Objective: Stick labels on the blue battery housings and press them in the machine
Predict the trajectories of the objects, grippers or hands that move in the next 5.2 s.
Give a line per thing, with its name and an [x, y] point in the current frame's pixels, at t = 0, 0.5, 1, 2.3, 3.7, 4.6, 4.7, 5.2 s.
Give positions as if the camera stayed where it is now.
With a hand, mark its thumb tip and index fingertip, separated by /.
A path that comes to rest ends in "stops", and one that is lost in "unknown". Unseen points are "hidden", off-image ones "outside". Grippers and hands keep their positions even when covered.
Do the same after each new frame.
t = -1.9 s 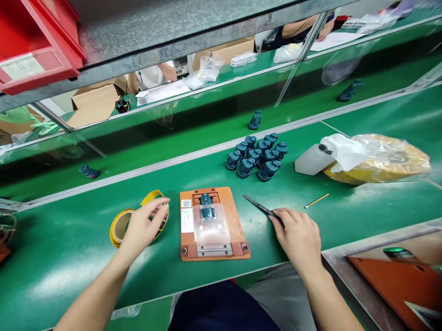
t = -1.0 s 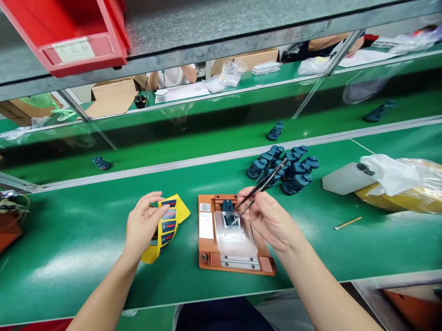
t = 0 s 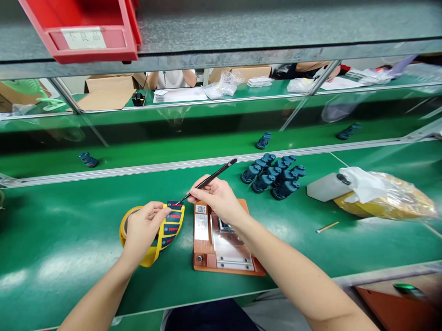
black tweezers: [207, 181] [259, 190] [262, 194] [260, 196] [278, 219] [287, 230] stops
yellow label roll: [153, 234] [142, 219] stops
clear hinged jig lid: [231, 241] [231, 241] [231, 241] [231, 241] [249, 307] [240, 296] [241, 302] [241, 302]
blue battery housing: [226, 224] [226, 224] [226, 224] [226, 224] [226, 224] [226, 224] [225, 218] [243, 210]
small dark logo label: [175, 205] [223, 222] [224, 224] [224, 224] [223, 224] [223, 224] [223, 224] [240, 217]
left hand: [169, 207]/[166, 208] [202, 236]/[207, 227] [227, 267]/[237, 249] [231, 266]/[237, 244] [225, 309]/[250, 319] [224, 290]/[245, 286] [221, 278]/[240, 273] [243, 198]/[238, 185]
right hand: [190, 190]/[194, 190] [240, 201]/[242, 202] [245, 203]/[245, 204] [243, 205]/[245, 206] [276, 227]/[269, 214] [235, 222]/[224, 215] [228, 222]/[230, 209] [246, 231]/[250, 205]

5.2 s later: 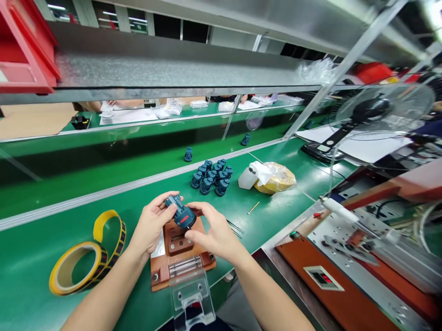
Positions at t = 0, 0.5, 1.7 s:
blue battery housing: [181, 212] [186, 213] [190, 217]
right hand: [183, 230]/[186, 207] [194, 208]/[192, 221] [185, 232]/[193, 209]

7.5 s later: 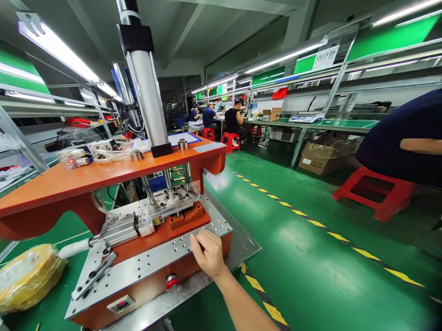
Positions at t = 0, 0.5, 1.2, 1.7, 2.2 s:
blue battery housing: hidden hidden [159, 254] [164, 250] [176, 213]
blue battery housing: hidden hidden hidden [180, 206] [191, 193]
right hand: [193, 235]/[200, 253] [194, 237]/[200, 254] [194, 238]/[199, 254] [191, 210]/[185, 204] [198, 199]/[193, 189]

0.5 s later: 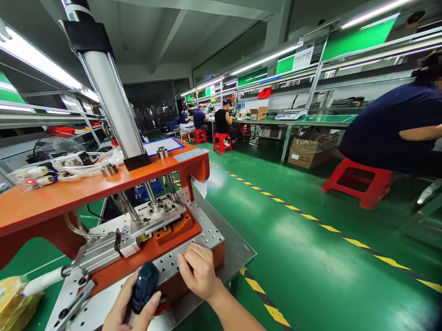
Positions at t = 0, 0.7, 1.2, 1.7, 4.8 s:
blue battery housing: hidden [145, 277] [149, 273] [162, 227] hidden
blue battery housing: hidden hidden [165, 219] [176, 204] hidden
right hand: [181, 254]/[189, 273] [181, 255]/[188, 273] [178, 221]/[172, 216] [185, 209]/[179, 199] unknown

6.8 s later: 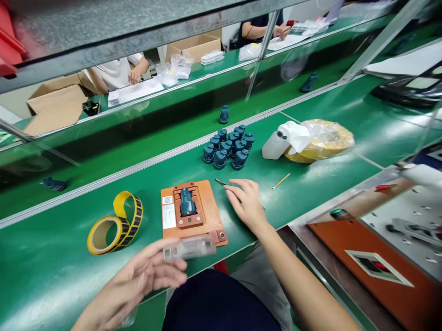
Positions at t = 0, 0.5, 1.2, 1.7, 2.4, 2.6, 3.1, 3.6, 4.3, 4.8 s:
black tweezers: [229, 187] [236, 194] [256, 165] [169, 176] [151, 179] [168, 170] [204, 175] stops
yellow label roll: [115, 227] [115, 227] [116, 231] [115, 236] [115, 241] [119, 240] [114, 231] stops
clear hinged jig lid: [190, 248] [193, 221] stops
small dark logo label: hidden hidden [128, 205] [130, 207] [127, 211] [140, 199] [188, 207] stops
left hand: [154, 268]/[177, 244] [145, 206]/[149, 199] [124, 204]/[121, 197] [121, 208]/[120, 211] [122, 211]/[123, 216] [126, 206]/[129, 206] [194, 251]/[192, 228] [197, 252]/[196, 230] [194, 248]/[197, 229] [194, 246]/[195, 219]
right hand: [229, 195]/[223, 189] [243, 200]/[242, 194] [241, 179]/[236, 175] [140, 191]/[146, 184] [124, 192]/[135, 190] [140, 184]/[150, 182] [188, 184]/[194, 184] stops

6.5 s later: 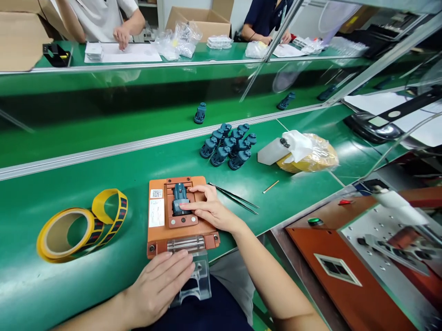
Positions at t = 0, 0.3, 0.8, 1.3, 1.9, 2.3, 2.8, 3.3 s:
blue battery housing: [180, 200] [180, 200] [179, 198] [210, 194] [218, 206] [212, 207] [194, 212] [203, 200]
small dark logo label: [182, 206] [182, 206] [180, 203] [213, 206] [223, 215] [219, 216] [215, 210] [212, 205]
left hand: [168, 278]/[193, 268] [170, 276]/[194, 268] [161, 230]/[169, 218] [205, 178]/[205, 164] [214, 192]/[216, 178] [215, 188]/[214, 179] [203, 184]/[198, 196] [208, 180]/[207, 179]
right hand: [194, 210]/[181, 206] [189, 211]/[177, 210] [174, 216]/[187, 202] [207, 223]/[217, 189] [220, 215]/[217, 212] [229, 196]/[211, 208] [208, 210]/[193, 220] [197, 221]/[201, 191]

